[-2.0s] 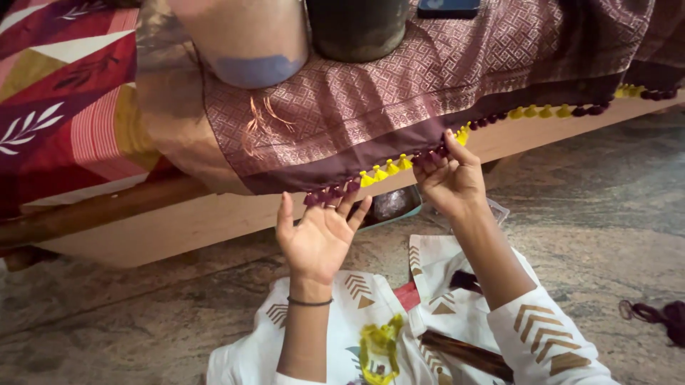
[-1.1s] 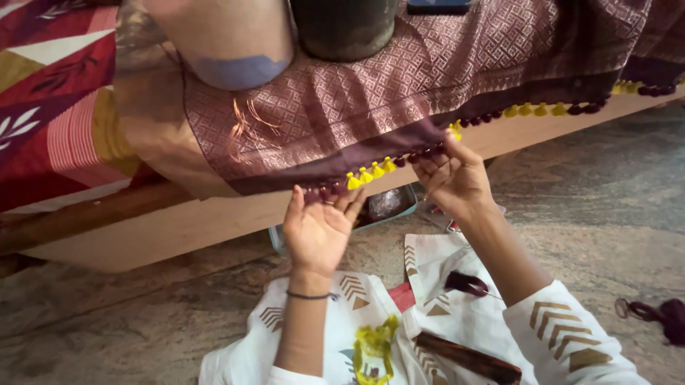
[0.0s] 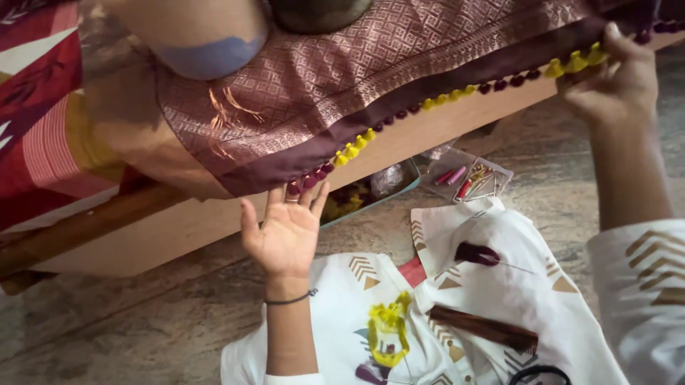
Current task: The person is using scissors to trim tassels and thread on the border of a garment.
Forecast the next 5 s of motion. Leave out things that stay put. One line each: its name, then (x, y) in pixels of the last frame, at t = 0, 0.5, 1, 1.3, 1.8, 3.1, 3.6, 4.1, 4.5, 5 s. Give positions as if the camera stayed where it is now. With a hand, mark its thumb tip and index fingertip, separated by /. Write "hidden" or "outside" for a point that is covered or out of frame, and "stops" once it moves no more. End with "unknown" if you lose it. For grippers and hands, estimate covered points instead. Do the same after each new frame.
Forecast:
black-handled scissors: (535, 376) (535, 376) (535, 376) (519, 377) (483, 319) (384, 176) (381, 175) (391, 187) (395, 172) (391, 172)
maroon saree with tasselled border: (369, 70) (376, 75) (335, 95) (325, 100) (308, 104) (312, 98) (314, 98) (315, 96) (319, 95) (322, 96)
left hand: (240, 201)/(278, 171) (258, 182)/(277, 170) (275, 179)/(281, 179) (297, 176)/(285, 196) (290, 180)/(286, 184) (281, 195)/(286, 193) (284, 193)/(289, 191) (283, 195)/(288, 192) (286, 193)/(292, 192) (289, 190)/(296, 190)
right hand: (624, 24)/(617, 26) (626, 7)/(624, 6) (499, 286)/(499, 280) outside (512, 319)/(515, 306) (431, 205)/(416, 162) (432, 199)/(432, 173) (443, 213)/(429, 180) (446, 192)/(431, 160) (435, 196)/(438, 177)

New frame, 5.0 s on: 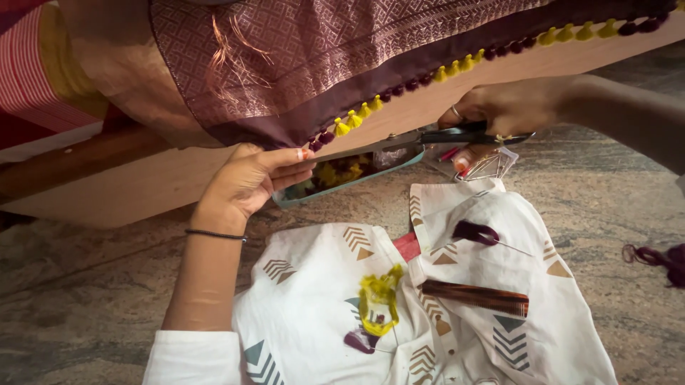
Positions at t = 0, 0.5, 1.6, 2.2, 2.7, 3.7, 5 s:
black-handled scissors: (417, 137) (429, 144) (429, 142) (437, 142) (430, 140) (510, 349) (510, 349)
maroon saree with tasselled border: (342, 48) (341, 43) (337, 47) (340, 46) (338, 43) (359, 16) (364, 31)
left hand: (298, 152)/(304, 153) (298, 152)/(304, 152) (306, 151)/(310, 149) (306, 149)/(312, 149) (306, 147)/(312, 146) (301, 160)/(317, 161) (339, 177)/(344, 154)
right hand: (455, 171)/(458, 153) (471, 173)/(458, 149) (468, 174)/(456, 148) (472, 177)/(469, 151) (468, 168)/(451, 142) (473, 309)/(462, 309) (322, 178)/(309, 172)

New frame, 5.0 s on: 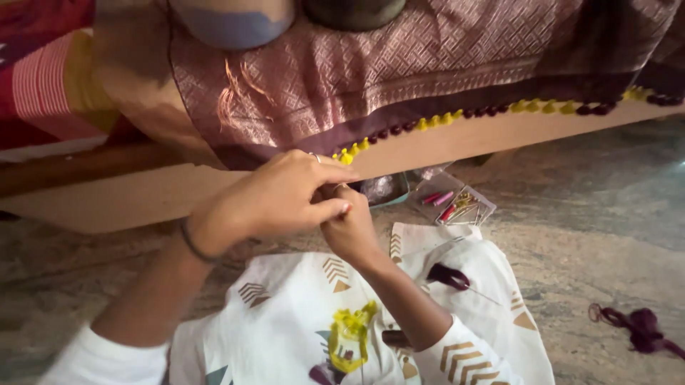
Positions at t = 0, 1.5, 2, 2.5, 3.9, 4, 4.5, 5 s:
black-handled scissors: (481, 379) (481, 379) hidden hidden (398, 191) (398, 191) (402, 193) (409, 198)
maroon saree with tasselled border: (375, 77) (403, 79) (415, 80) (415, 76) (407, 78) stops
left hand: (340, 201)/(347, 180) (326, 177)/(321, 179) (332, 175)/(335, 173) (305, 144)/(314, 135) (297, 143)/(311, 142) (297, 143)/(310, 142) (292, 140)/(303, 136) (293, 144)/(306, 140)
right hand: (322, 199)/(311, 192) (355, 250)/(354, 253) unknown

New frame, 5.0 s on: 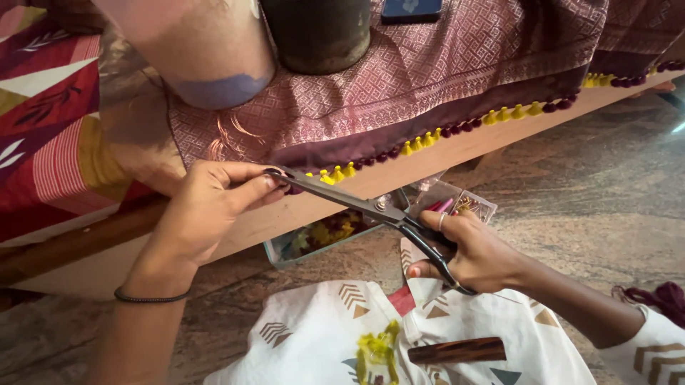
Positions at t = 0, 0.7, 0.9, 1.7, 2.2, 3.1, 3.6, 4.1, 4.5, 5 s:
black-handled scissors: (390, 215) (387, 214) (393, 212) (394, 212) (395, 208) (405, 203) (395, 203) (403, 201) (399, 205) (407, 198)
left hand: (274, 182)/(286, 176) (275, 185)/(286, 178) (276, 183)/(287, 178) (282, 190)/(292, 183) (282, 189)/(293, 181) (281, 188)/(292, 180) (285, 190)/(297, 184) (284, 189)/(294, 181) (286, 188)/(298, 185) (280, 188)/(291, 183)
right hand: (407, 275)/(426, 245) (410, 266)/(428, 244) (414, 264)/(432, 244) (419, 264)/(434, 243) (423, 269)/(427, 233) (426, 262)/(436, 229) (422, 255)/(438, 230) (434, 260)/(451, 232) (427, 258)/(446, 232) (435, 252)/(451, 226)

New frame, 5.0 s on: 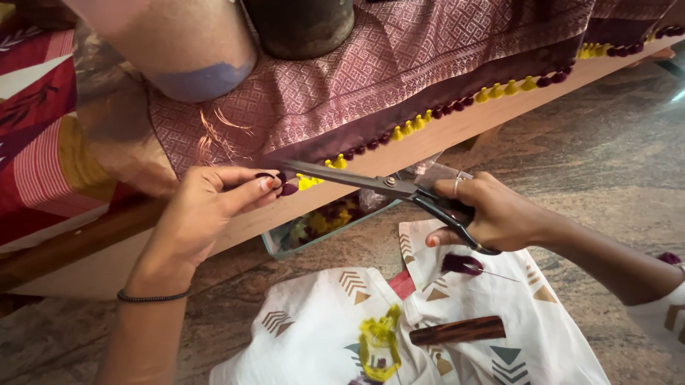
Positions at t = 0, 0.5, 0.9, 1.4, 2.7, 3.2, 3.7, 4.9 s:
black-handled scissors: (396, 188) (385, 194) (408, 200) (420, 257) (405, 173) (403, 171) (411, 173) (401, 182)
maroon saree with tasselled border: (351, 90) (356, 93) (337, 81) (332, 93) (335, 97) stops
left hand: (267, 185)/(278, 178) (274, 184)/(284, 181) (301, 240)/(309, 224) (271, 195)/(265, 203) (284, 204)/(292, 203) (286, 202)/(292, 200) (286, 204)/(293, 203) (283, 207)/(290, 206)
right hand: (428, 242)/(444, 214) (417, 247)/(440, 219) (438, 251)/(444, 229) (453, 287)/(448, 266) (448, 199)/(438, 174) (446, 194)/(453, 174) (449, 203)/(443, 181) (438, 209)/(444, 191)

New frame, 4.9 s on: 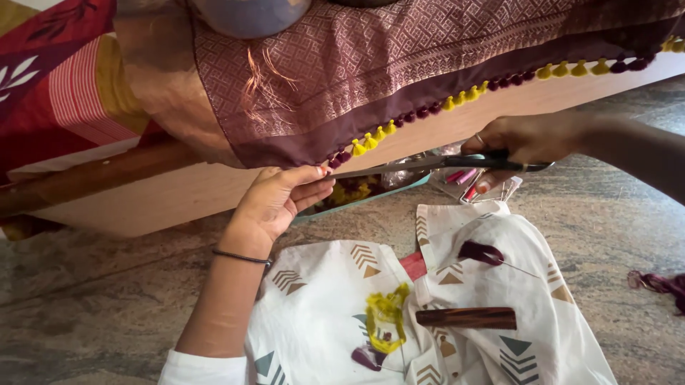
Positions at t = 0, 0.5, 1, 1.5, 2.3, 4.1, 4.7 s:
black-handled scissors: (439, 161) (455, 258) hidden hidden hidden hidden (413, 189)
maroon saree with tasselled border: (385, 62) (384, 53) (380, 57) (387, 58) (390, 45) (404, 51) (402, 44)
left hand: (315, 172)/(322, 172) (295, 163)/(310, 163) (320, 182)/(331, 178) (316, 187)/(330, 188) (340, 171)/(334, 171) (320, 136)/(331, 130) (296, 103)/(311, 111)
right hand: (476, 194)/(482, 176) (484, 292)/(474, 270) unknown

